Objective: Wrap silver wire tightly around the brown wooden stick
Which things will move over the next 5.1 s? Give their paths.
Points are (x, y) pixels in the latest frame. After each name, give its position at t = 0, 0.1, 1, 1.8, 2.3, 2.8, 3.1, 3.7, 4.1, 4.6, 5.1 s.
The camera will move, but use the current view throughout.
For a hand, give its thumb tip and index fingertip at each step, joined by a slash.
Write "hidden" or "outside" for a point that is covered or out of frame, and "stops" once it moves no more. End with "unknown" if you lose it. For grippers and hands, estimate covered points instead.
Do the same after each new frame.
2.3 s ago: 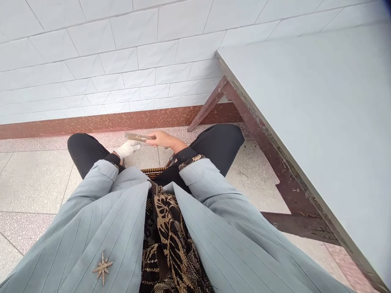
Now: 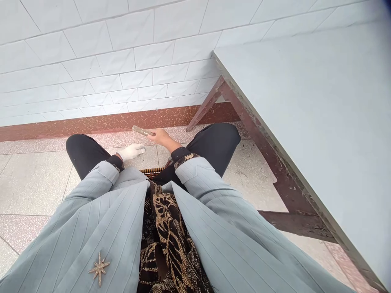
brown wooden stick: (151, 135) (153, 137) (155, 132) (153, 131) (150, 145) (154, 136) (150, 147) (153, 138) (150, 145) (151, 139) (150, 147)
small coil of silver wire: (141, 147) (142, 148) (140, 148) (141, 144) (138, 141) (140, 145) (134, 139) (142, 150) (135, 139) (142, 150) (137, 139)
left hand: (146, 152)/(144, 155) (145, 152)/(143, 154) (144, 151)/(144, 154) (143, 147)/(144, 150) (143, 144)/(141, 147) (142, 148)/(142, 151) (137, 139)/(139, 142) (143, 150)/(143, 154) (139, 141)/(139, 144) (143, 152)/(142, 155) (139, 140)/(140, 142)
right hand: (148, 137)/(149, 138) (151, 140)/(152, 141) (151, 133)/(152, 135) (150, 134)/(151, 136) (149, 150)/(152, 150) (151, 139)/(153, 140) (147, 151)/(151, 152) (151, 142)/(153, 143) (148, 150)/(153, 151) (149, 142)/(150, 143) (149, 151)/(152, 152)

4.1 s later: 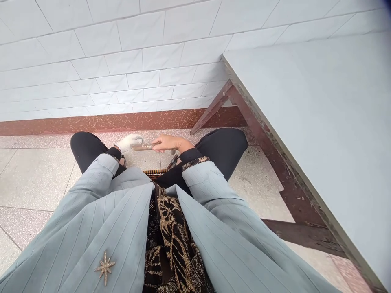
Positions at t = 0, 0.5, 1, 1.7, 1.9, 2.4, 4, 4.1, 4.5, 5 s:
brown wooden stick: (155, 146) (155, 141) (154, 149) (157, 147) (156, 153) (155, 136) hidden (160, 151) (153, 147) (161, 127)
small coil of silver wire: (139, 140) (145, 151) (141, 140) (145, 153) (144, 149) (145, 151) (141, 146) stops
left hand: (142, 142)/(143, 144) (146, 153)/(145, 156) (143, 141)/(144, 143) (146, 154)/(144, 157) (144, 151)/(143, 153) (146, 153)/(146, 157) (147, 146)/(145, 151) (145, 146)/(143, 151) (143, 144)/(140, 148) (144, 145)/(144, 150)
right hand: (152, 151)/(156, 152) (153, 143)/(154, 144) (153, 153)/(155, 154) (154, 150)/(156, 150) (154, 158)/(154, 159) (153, 139)/(154, 141) unknown

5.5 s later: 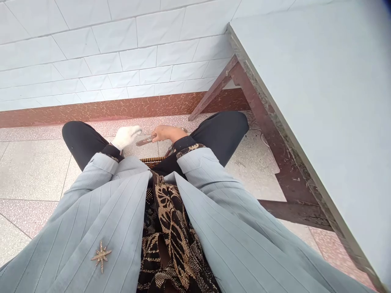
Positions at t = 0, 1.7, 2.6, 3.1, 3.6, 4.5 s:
brown wooden stick: (155, 137) hidden (155, 116) (156, 121) (154, 133) (154, 135)
left hand: (138, 131)/(139, 132) (141, 132)/(144, 130) (145, 135)/(146, 137) (142, 137)/(139, 140) (143, 126)/(141, 131) (140, 129)/(139, 130)

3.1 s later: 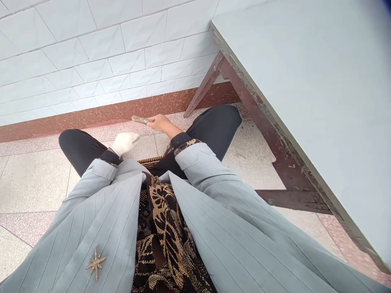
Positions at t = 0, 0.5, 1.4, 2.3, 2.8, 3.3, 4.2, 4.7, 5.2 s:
brown wooden stick: (150, 123) (148, 134) (150, 136) (147, 105) (173, 109) (168, 135) (178, 118) (177, 108) (175, 126)
small coil of silver wire: (136, 138) (135, 131) (133, 132) (136, 118) (143, 128) (147, 116) (152, 126) (162, 136) (156, 128)
left hand: (137, 140)/(135, 142) (137, 129)/(137, 133) (135, 132)/(135, 133) (134, 120)/(140, 121) (142, 130)/(143, 129) (142, 117)/(146, 120) (147, 128)/(148, 129) (162, 134)/(165, 138) (153, 131)/(154, 131)
right hand: (147, 127)/(149, 127) (147, 140)/(151, 139) (149, 141)/(149, 141) (139, 101)/(143, 108) (168, 114)/(166, 113) (168, 140)/(155, 134) (177, 126)/(172, 120) (174, 115)/(168, 103) unknown

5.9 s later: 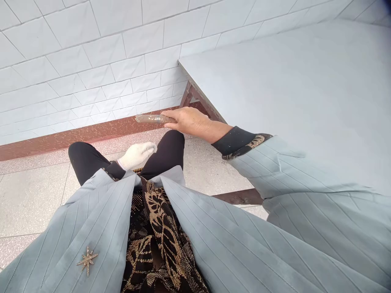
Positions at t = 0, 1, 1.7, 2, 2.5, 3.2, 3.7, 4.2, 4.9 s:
brown wooden stick: (167, 120) (160, 122) (163, 139) (161, 127) (167, 127) (160, 131) (166, 137) (160, 138) (166, 128)
small coil of silver wire: (153, 148) (153, 148) (139, 134) (146, 141) (152, 150) (145, 143) (145, 143) (147, 135) (159, 156)
left hand: (152, 149)/(155, 152) (152, 147)/(155, 152) (136, 134)/(140, 135) (147, 141)/(149, 145) (149, 150)/(150, 151) (148, 142)/(149, 147) (144, 142)/(147, 144) (145, 137)/(149, 137) (156, 155)/(158, 161)
right hand: (165, 125)/(160, 118) (158, 128)/(151, 118) (162, 144)/(161, 140) (158, 133)/(157, 126) (166, 133)/(166, 128) (158, 136)/(154, 129) (167, 143)/(164, 137) (158, 143)/(152, 139) (164, 133)/(166, 127)

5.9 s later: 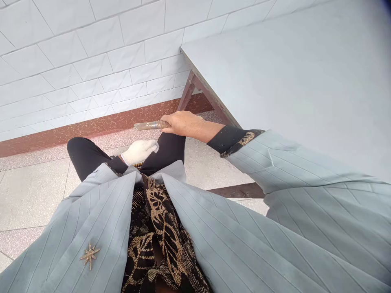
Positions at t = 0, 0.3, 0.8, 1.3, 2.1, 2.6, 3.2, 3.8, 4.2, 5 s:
brown wooden stick: (164, 125) (167, 136) (164, 116) (164, 116) (159, 118) (169, 124) (161, 124) (167, 130) (161, 130) (169, 127)
small coil of silver wire: (155, 147) (148, 143) (146, 141) (145, 145) (147, 143) (148, 140) (149, 144) (144, 133) (144, 131) (142, 128)
left hand: (154, 146)/(155, 152) (147, 144)/(145, 146) (148, 142)/(148, 147) (145, 145)/(145, 146) (147, 140)/(149, 146) (146, 139)/(146, 140) (150, 141)/(153, 147) (141, 133)/(143, 135) (147, 130)/(149, 133) (139, 128)/(143, 130)
right hand: (162, 130)/(162, 124) (169, 142)/(167, 138) (158, 124)/(157, 120) (162, 125)/(160, 119) (157, 127)/(153, 119) (169, 130)/(166, 123) (163, 127)/(156, 119) (168, 136)/(163, 129) (161, 133)/(153, 126) (170, 132)/(166, 126)

